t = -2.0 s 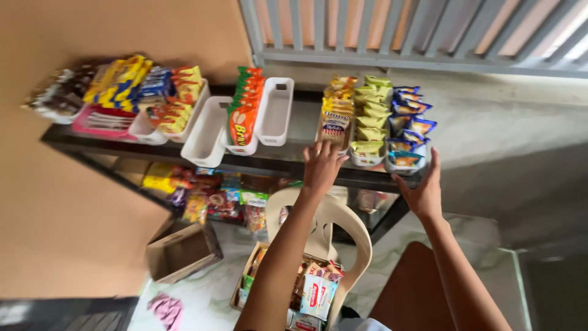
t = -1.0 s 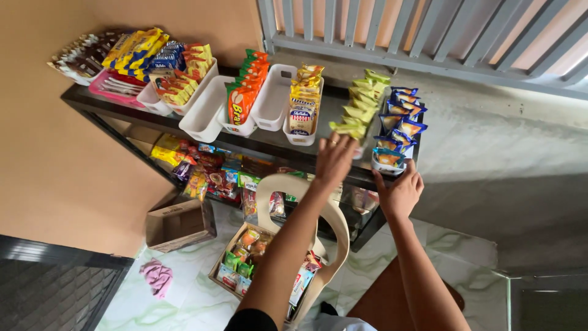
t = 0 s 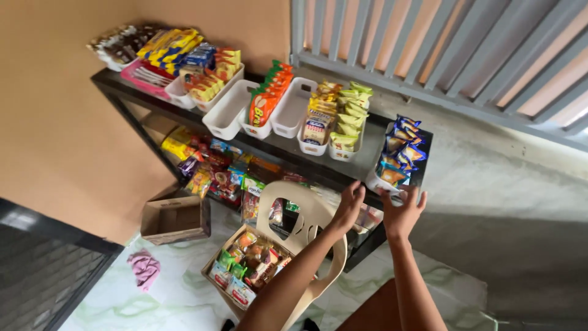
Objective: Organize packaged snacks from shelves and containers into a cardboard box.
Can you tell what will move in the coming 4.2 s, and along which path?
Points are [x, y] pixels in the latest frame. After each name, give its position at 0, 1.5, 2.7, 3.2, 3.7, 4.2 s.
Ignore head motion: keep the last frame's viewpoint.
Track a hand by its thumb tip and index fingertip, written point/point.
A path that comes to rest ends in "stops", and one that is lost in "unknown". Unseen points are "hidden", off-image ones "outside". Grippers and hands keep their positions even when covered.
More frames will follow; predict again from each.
white plastic tray for blue packets: [398, 160] [134, 253] [136, 212] [161, 213] [186, 221] [190, 226]
left hand: [362, 190]/[357, 181] [126, 275]/[131, 257] [137, 226]/[142, 214] [164, 226]/[168, 219] [187, 232]/[188, 232] [168, 212]/[171, 204]
right hand: [381, 191]/[400, 189] [180, 258]/[179, 250] [166, 239]/[175, 228] [179, 242]/[189, 236] [200, 243]/[207, 240] [209, 247]/[213, 237]

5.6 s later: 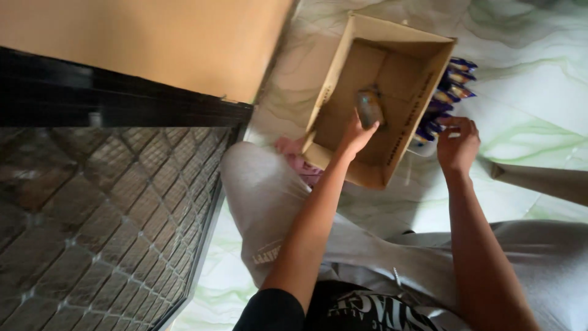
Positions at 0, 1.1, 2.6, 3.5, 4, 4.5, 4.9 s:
brown Delicado cardboard box: [379, 101] [379, 101] [379, 101] [379, 101] [385, 119] stops
teal snack packet: [369, 109] [379, 128] stops
blue snack packet: [426, 134] [377, 129] [359, 118] [341, 134] stops
blue snack packet: hidden [469, 130] hidden [407, 101] [357, 132] stops
blue snack packet: hidden hidden hidden hidden [444, 119] [426, 117] [412, 100]
left hand: [379, 123]/[359, 106] [373, 139]/[356, 128] [368, 127]/[367, 114] [367, 138]/[363, 124] [412, 143]/[407, 134] [396, 156]/[419, 125] [413, 158]/[411, 120]
right hand: [449, 127]/[445, 122] [387, 107]/[389, 95] [460, 87]/[453, 76] [435, 95]/[433, 89] [489, 95]/[496, 85] [436, 119]/[441, 111] [434, 88]/[437, 75]

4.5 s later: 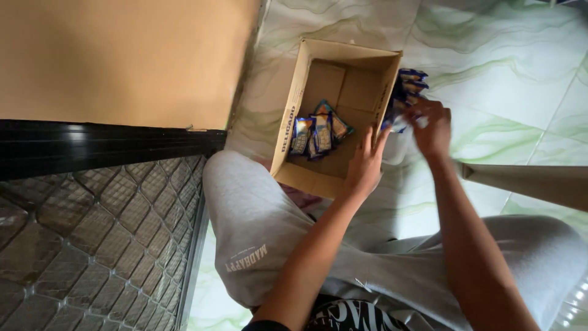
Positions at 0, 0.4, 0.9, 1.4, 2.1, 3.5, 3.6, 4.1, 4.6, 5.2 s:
brown Delicado cardboard box: [336, 118] [342, 119] [337, 122] [337, 122] [342, 118] [326, 126] stops
blue snack packet: [396, 118] [372, 102] [304, 143] stops
blue snack packet: hidden hidden [407, 114] [394, 125] [429, 80] [322, 155] stops
blue snack packet: hidden hidden hidden hidden [407, 124] [390, 111] [366, 119] [350, 137] [353, 140] [353, 140]
blue snack packet: hidden hidden hidden hidden hidden hidden hidden [397, 119] [393, 131] [356, 131]
left hand: [372, 157]/[388, 125] [389, 158]/[382, 122] [404, 164]/[426, 154] [372, 178]/[382, 171] [381, 142]/[386, 129] [392, 131]/[375, 103] [375, 137]/[358, 128] [353, 143]/[346, 122] [382, 195]/[381, 178] [362, 168]/[369, 171]
right hand: [407, 119]/[409, 111] [395, 89]/[395, 77] [442, 99]/[456, 76] [412, 118]/[410, 117] [441, 84]/[452, 76] [409, 110]/[412, 90] [381, 111]/[386, 95] [421, 102]/[413, 91] [398, 139]/[402, 128] [363, 115]/[363, 106]

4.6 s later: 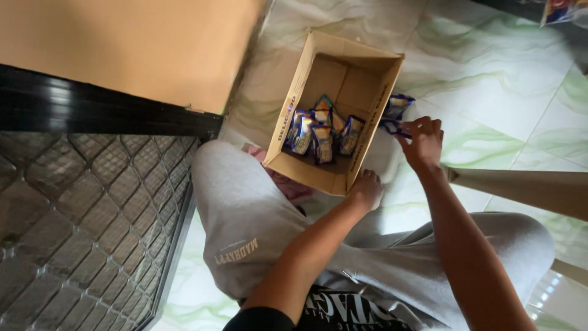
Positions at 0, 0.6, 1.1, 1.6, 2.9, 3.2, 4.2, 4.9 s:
white plastic tray for blue packets: [387, 147] [387, 147] [387, 147] [387, 147] [413, 126] [452, 53] [388, 91] hidden
brown Delicado cardboard box: [334, 112] [334, 112] [354, 111] [333, 111] [341, 120] [340, 119] [319, 203] [319, 203]
blue snack packet: [395, 128] [361, 124] [334, 122] [334, 122] hidden hidden hidden hidden
blue snack packet: [399, 105] [399, 105] [399, 105] [399, 107] [318, 144] [318, 144] hidden hidden
left hand: [378, 193]/[378, 175] [361, 164]/[367, 167] [384, 179]/[379, 159] [406, 194]/[420, 168] [361, 192]/[363, 156] [368, 186]/[364, 157] [342, 145]/[348, 133] unknown
right hand: [398, 137]/[403, 126] [368, 110]/[368, 101] [453, 94]/[439, 88] [425, 121]/[412, 107] [407, 154]/[412, 152] [435, 104]/[437, 97] [390, 148]/[415, 108] unknown

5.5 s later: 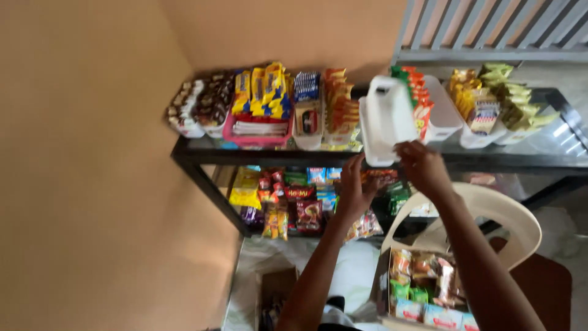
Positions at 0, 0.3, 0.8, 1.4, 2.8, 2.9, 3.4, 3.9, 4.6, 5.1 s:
white tray of green snack packets: [514, 107] [514, 107] [514, 107] [514, 107] [514, 107] [514, 107] [514, 107] [514, 107] [515, 109] [552, 170]
white plastic tray for blue packets: [391, 118] [389, 122] [371, 122] [380, 116] hidden hidden hidden hidden hidden hidden
empty white plastic tray: [441, 109] [441, 109] [432, 106] [447, 31] [373, 99] [374, 99] [382, 95] [382, 95] [413, 103] [413, 103]
white tray of orange-green Bravo packs: [415, 101] [415, 101] [415, 101] [415, 101] [403, 89] [404, 90] [426, 98] [437, 100] stops
left hand: [379, 182]/[365, 155] [394, 167]/[390, 135] [384, 163]/[384, 154] [385, 151]/[390, 147] [377, 149]/[366, 128] [376, 151]/[367, 128] [383, 149]/[381, 125] [399, 151]/[393, 125] [482, 197]/[478, 176] [498, 175]/[469, 168]
right hand: [401, 156]/[397, 148] [397, 145]/[394, 139] [435, 142]/[435, 129] [465, 84]/[457, 83] [400, 144]/[402, 129] [402, 142]/[405, 131] [412, 144]/[418, 143] [488, 152]/[512, 135] [477, 146]/[525, 120] [518, 222]/[571, 197]

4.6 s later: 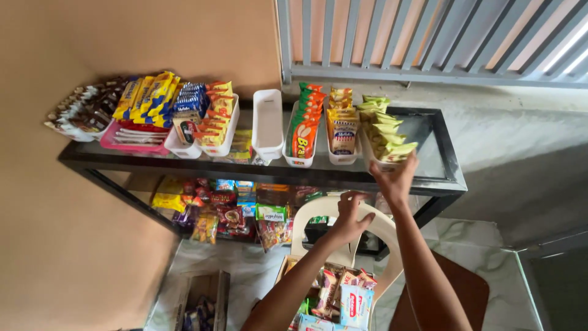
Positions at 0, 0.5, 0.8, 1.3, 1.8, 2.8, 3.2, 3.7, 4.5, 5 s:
white tray of green snack packets: [385, 135] [381, 210] [281, 258] outside [135, 306] [223, 270] [227, 267] [197, 269] stops
brown Delicado cardboard box: [202, 303] [202, 303] [202, 303] [202, 303] [202, 303] [202, 303] [179, 266] [177, 266] [179, 267] [161, 272]
yellow-green snack packet: hidden hidden hidden hidden hidden [249, 293] [249, 293] [225, 284] [188, 272] [188, 272]
yellow-green snack packet: hidden hidden hidden hidden hidden [212, 277] [212, 277] [212, 277] [212, 277] [224, 261]
left hand: [372, 217]/[368, 196] [370, 199]/[359, 187] [302, 229]/[302, 201] [161, 310]/[163, 287] [182, 293]/[180, 279] [228, 294]/[226, 280] [233, 291]/[224, 284] [222, 293]/[222, 287] [224, 296]/[223, 295] [220, 286]/[219, 275]
right hand: [372, 165]/[414, 145] [371, 248]/[414, 230] [315, 289]/[357, 247] [196, 306]/[194, 294] [203, 287]/[207, 272] [256, 285]/[260, 272] [254, 278]/[258, 267] [224, 285]/[224, 275] [225, 259]/[225, 258] [228, 258]/[228, 257]

